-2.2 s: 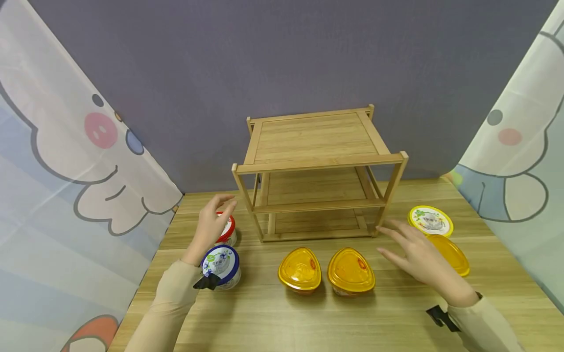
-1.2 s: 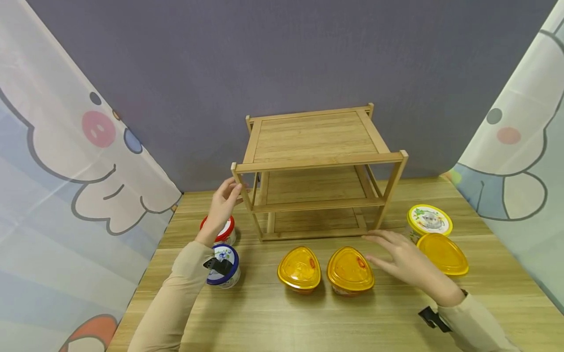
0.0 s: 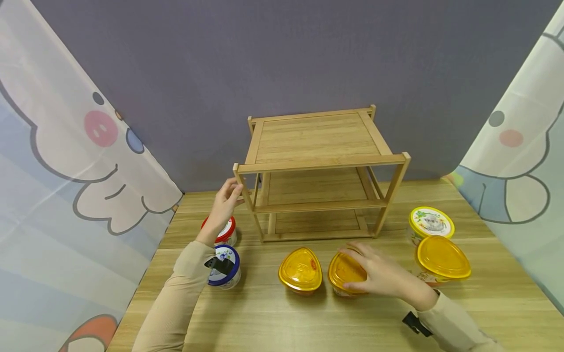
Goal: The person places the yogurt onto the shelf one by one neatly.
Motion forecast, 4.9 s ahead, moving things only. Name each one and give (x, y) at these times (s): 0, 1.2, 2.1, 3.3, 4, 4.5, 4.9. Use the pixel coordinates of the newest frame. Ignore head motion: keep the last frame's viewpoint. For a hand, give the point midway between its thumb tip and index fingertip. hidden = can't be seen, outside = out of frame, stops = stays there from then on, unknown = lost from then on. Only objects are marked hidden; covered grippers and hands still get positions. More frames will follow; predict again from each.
peach yogurt cup with orange lid: (351, 273) (351, 273) (350, 258) (337, 228) (321, 208) (308, 189) (299, 173)
right hand: (342, 273) (343, 280) (344, 263) (331, 229) (313, 207) (302, 182) (290, 163)

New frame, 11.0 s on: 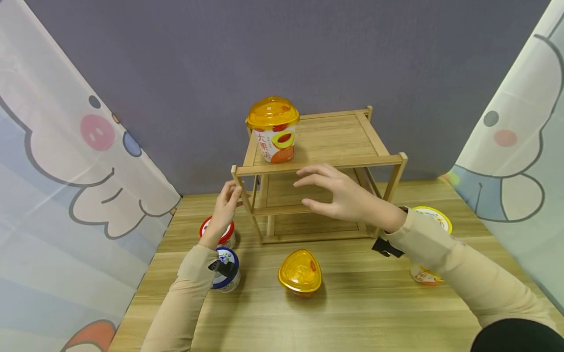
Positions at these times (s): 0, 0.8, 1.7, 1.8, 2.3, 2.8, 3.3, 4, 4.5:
right hand: (300, 196) (301, 241) (297, 271) (296, 273) (296, 284) (299, 284) (297, 283) (293, 282) (294, 278)

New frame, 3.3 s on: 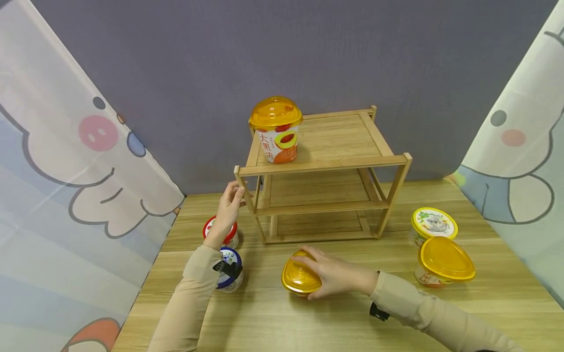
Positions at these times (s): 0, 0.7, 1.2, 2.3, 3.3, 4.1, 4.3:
peach yogurt cup with orange lid: (303, 274) (303, 273) (303, 269) (318, 239) (332, 203) (348, 161) (351, 146)
right hand: (300, 284) (295, 283) (297, 279) (313, 238) (329, 198) (344, 148) (350, 132)

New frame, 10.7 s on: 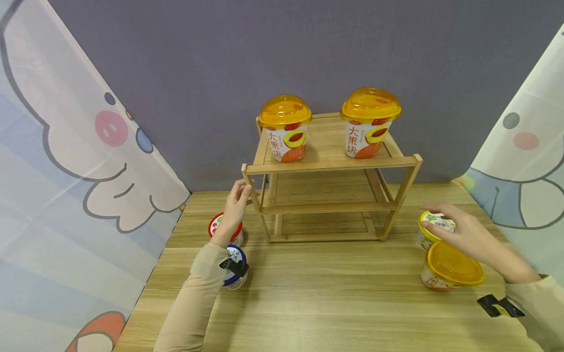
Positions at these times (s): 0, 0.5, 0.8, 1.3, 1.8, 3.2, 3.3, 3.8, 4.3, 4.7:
peach yogurt cup with orange lid: (450, 266) (450, 266) (450, 266) (450, 266) (448, 266) (444, 266) (444, 266) (443, 267) (442, 267) (435, 261)
right hand: (429, 219) (432, 237) (437, 245) (440, 256) (447, 266) (442, 260) (442, 261) (445, 264) (447, 266) (441, 261)

